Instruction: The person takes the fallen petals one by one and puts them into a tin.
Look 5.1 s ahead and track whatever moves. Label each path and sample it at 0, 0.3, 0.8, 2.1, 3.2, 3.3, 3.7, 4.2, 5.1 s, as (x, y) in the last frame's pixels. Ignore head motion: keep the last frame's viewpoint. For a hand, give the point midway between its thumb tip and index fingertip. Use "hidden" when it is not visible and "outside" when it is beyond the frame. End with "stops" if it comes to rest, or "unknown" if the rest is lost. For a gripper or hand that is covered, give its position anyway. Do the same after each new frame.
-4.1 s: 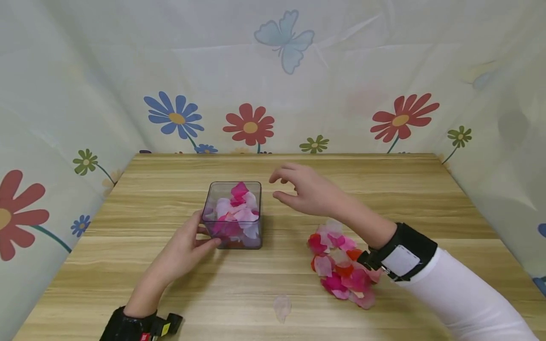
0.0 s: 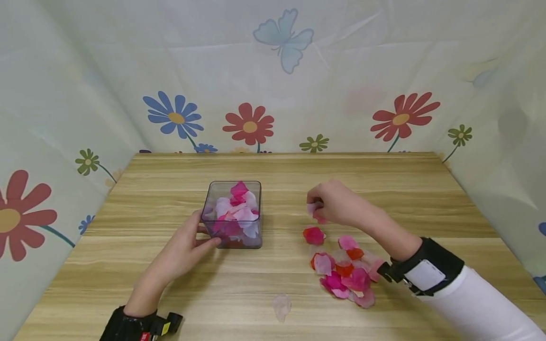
pale pink and bright pink petals: (316, 211) (307, 204) (289, 194) (229, 199) (218, 209) stops
right hand: (315, 212) (305, 205) (286, 195) (230, 198) (226, 200) (228, 200) (242, 192) (282, 187) (313, 236)

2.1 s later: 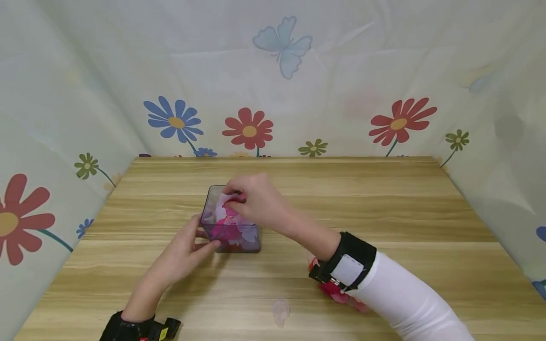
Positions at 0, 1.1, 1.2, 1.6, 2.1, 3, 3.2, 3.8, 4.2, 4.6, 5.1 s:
pale pink and bright pink petals: (228, 203) (218, 213) stops
crimson red petal: (312, 240) (312, 240) (312, 240) (312, 240) (312, 240) (311, 240) (310, 240) (311, 238) (310, 235) (308, 224) (298, 211)
right hand: (230, 201) (226, 204) (227, 204) (241, 196) (281, 190) (313, 240) (313, 242) (314, 242) (311, 241) (305, 229) (298, 215)

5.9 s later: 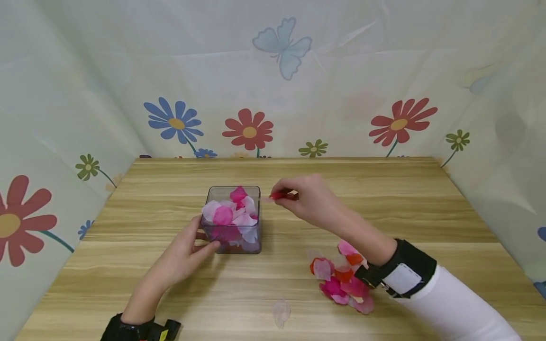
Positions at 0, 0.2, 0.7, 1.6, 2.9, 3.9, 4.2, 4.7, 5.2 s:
crimson red petal: (277, 196) (269, 196) (253, 198) (237, 209) (233, 213) stops
right hand: (277, 201) (270, 200) (252, 203) (238, 215) (245, 200) (291, 221) (299, 235) (311, 258) (314, 260)

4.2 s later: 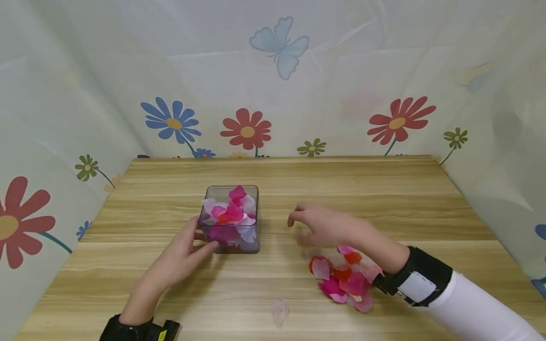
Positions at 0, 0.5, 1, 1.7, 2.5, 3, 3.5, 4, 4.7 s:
light pink and orange petals: (319, 267) (319, 267) (315, 263) (313, 258) (299, 227) (282, 206) (261, 196) (244, 194) (236, 201)
right hand: (297, 235) (309, 257) (313, 259) (315, 255) (294, 228) (278, 204) (260, 194) (246, 192) (237, 199)

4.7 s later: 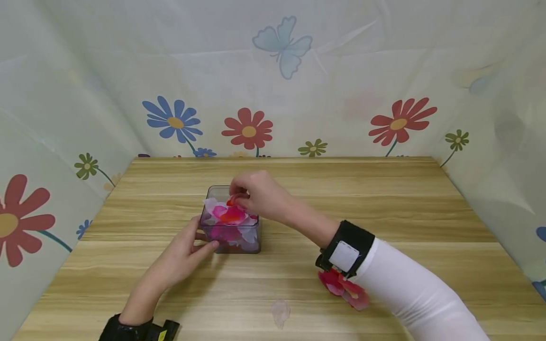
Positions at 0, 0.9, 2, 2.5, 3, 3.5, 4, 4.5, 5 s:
bunch of orange, pink and white petals: (351, 288) (351, 288) (351, 288) (351, 288) (351, 288) (349, 282) (347, 283) (341, 278) (339, 268)
magenta petal clump: (330, 281) (330, 281) (330, 281) (330, 281) (330, 281) (330, 280) (330, 282) (324, 274) (323, 263)
left hand: (223, 227) (223, 228) (223, 228) (223, 226) (226, 220) (225, 215) (228, 216) (233, 220) (232, 222)
right hand: (238, 199) (245, 185) (308, 216) (338, 240) (345, 266) (342, 278) (342, 284) (337, 274) (338, 264)

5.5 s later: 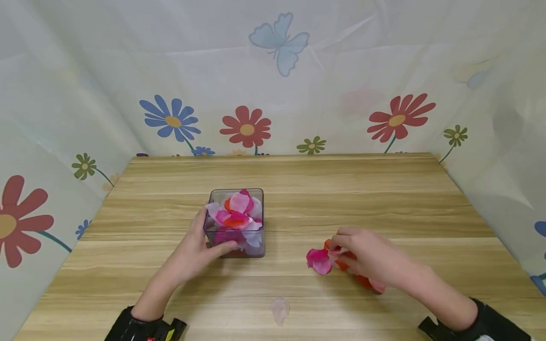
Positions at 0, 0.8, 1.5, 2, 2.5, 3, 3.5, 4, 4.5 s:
clear square plastic container: (235, 223) (237, 224) (240, 225) (243, 226) stops
bunch of orange, pink and white petals: (338, 257) (340, 246) (324, 227) (301, 207) (265, 201) (250, 210) (246, 220) (246, 220) (247, 214)
right hand: (336, 257) (337, 241) (324, 223) (301, 203) (268, 195) (253, 206) (248, 221) (246, 219) (247, 209)

